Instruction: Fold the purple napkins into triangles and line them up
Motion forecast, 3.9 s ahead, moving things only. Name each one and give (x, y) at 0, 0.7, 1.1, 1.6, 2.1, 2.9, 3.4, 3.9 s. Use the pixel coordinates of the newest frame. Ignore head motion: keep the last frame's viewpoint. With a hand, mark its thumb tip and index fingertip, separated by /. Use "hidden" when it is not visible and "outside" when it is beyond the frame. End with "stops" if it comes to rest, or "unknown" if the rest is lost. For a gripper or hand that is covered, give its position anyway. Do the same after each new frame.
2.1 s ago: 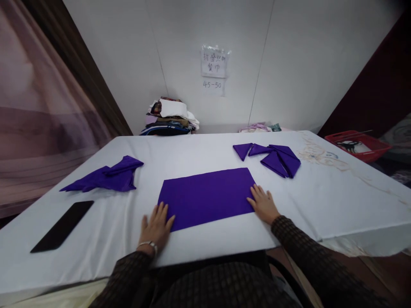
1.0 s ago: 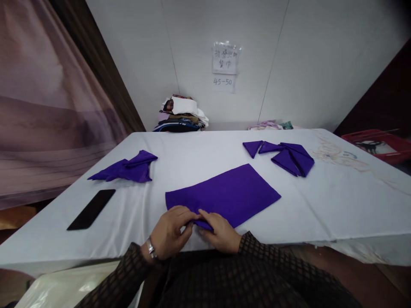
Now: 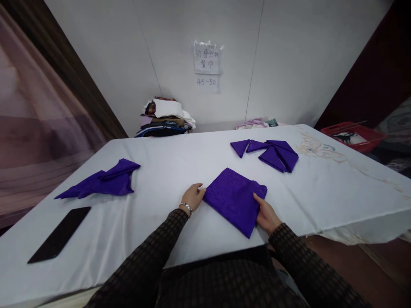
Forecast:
purple napkin: (234, 198) (235, 197) (236, 198) (228, 194) (224, 190) stops
left hand: (205, 189)/(203, 185) (208, 191)/(208, 186) (208, 192)/(207, 187) (200, 183)/(201, 178) (233, 220)/(231, 202) (201, 189)/(193, 180) (219, 216)/(217, 199) (200, 189)/(197, 181)
right hand: (251, 194)/(247, 194) (259, 195)/(260, 199) (265, 191)/(268, 196) (258, 193)/(261, 195) (238, 213)/(233, 198) (242, 212)/(239, 195) (231, 226)/(225, 203) unknown

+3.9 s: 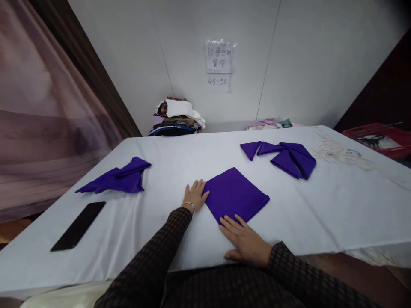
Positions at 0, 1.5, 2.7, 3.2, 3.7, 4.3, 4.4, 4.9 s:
purple napkin: (232, 195) (232, 195) (232, 195) (233, 199) (225, 200) (220, 204) (223, 203) (224, 202)
left hand: (208, 191)/(205, 182) (243, 240)/(244, 217) (216, 196)/(209, 185) (207, 185)/(205, 182) (195, 190)/(195, 188) (199, 221)/(196, 209) (209, 224)/(204, 212) (194, 191)/(191, 188)

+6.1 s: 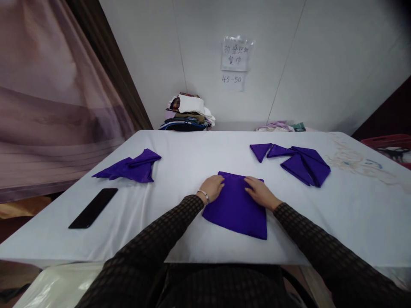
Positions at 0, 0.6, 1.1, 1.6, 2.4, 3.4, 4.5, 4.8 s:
left hand: (223, 184)/(224, 180) (236, 186)/(232, 175) (237, 186)/(233, 175) (246, 190)/(248, 181) (259, 194)/(263, 186) (233, 181)/(228, 172) (223, 173)/(222, 173) (216, 172)/(217, 171)
right hand: (248, 187)/(243, 179) (247, 188)/(252, 178) (246, 192)/(252, 180) (248, 194)/(252, 182) (257, 258)/(252, 226) (247, 190)/(250, 179) (260, 182)/(260, 177) (257, 176)/(253, 167)

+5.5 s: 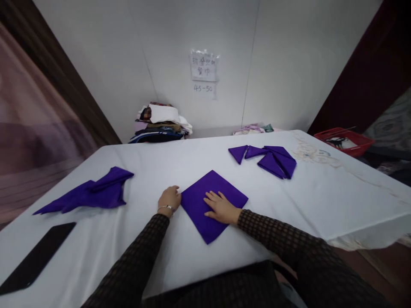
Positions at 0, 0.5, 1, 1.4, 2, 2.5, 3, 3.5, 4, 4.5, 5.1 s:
left hand: (178, 193)/(179, 189) (203, 199)/(199, 189) (201, 196)/(198, 187) (198, 212)/(200, 203) (207, 236)/(211, 230) (207, 232)/(210, 232) (210, 235)/(210, 237) (210, 235)/(211, 238) (212, 234)/(213, 227) (212, 232)/(211, 233) (208, 247)/(208, 241)
right hand: (204, 217)/(202, 200) (220, 209)/(223, 194) (251, 209)/(253, 197) (240, 210)/(239, 198) (224, 232)/(215, 225) (220, 233)/(213, 232) (218, 228)/(213, 231) (216, 240)/(208, 234) (217, 232)/(209, 231) (217, 232)/(214, 233) (217, 230)/(214, 232)

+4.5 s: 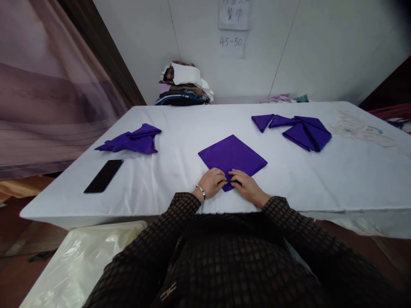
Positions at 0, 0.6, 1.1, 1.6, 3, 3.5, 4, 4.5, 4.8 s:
purple napkin: (232, 159) (232, 158) (232, 158) (232, 158) (232, 159) (232, 177) (224, 169) stops
left hand: (228, 181)/(227, 183) (224, 191)/(224, 188) (227, 186)/(226, 187) (227, 183)/(225, 184) (229, 184)/(228, 185) (225, 171)/(226, 174) (214, 161)/(212, 159) (207, 171)/(206, 165) (207, 170)/(206, 165)
right hand: (232, 183)/(229, 183) (232, 181)/(230, 182) (232, 182)/(228, 183) (231, 184)/(226, 183) (230, 186)/(224, 184) (239, 192)/(238, 195) (228, 157)/(227, 158) (227, 156)/(224, 150) (226, 155)/(224, 150)

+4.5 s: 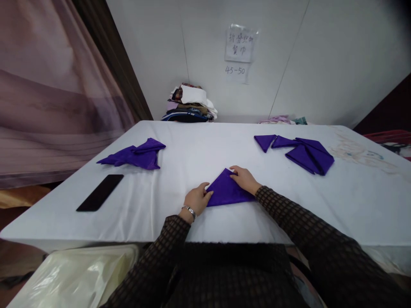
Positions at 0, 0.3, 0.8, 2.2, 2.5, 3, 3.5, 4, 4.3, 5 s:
left hand: (211, 191)/(210, 184) (210, 190)/(209, 184) (201, 202)/(199, 191) (192, 201)/(195, 195) (227, 189)/(229, 180) (232, 191)/(231, 177) (235, 190)/(230, 176) (237, 190)/(229, 176) (237, 191)/(230, 176) (228, 190)/(226, 174)
right hand: (231, 176)/(229, 169) (230, 174)/(228, 169) (230, 174)/(229, 169) (230, 173)/(230, 168) (230, 173)/(230, 167) (221, 178)/(222, 168) (236, 200)/(235, 181) (261, 196)/(259, 178) (254, 203)/(250, 186) (226, 189)/(227, 175)

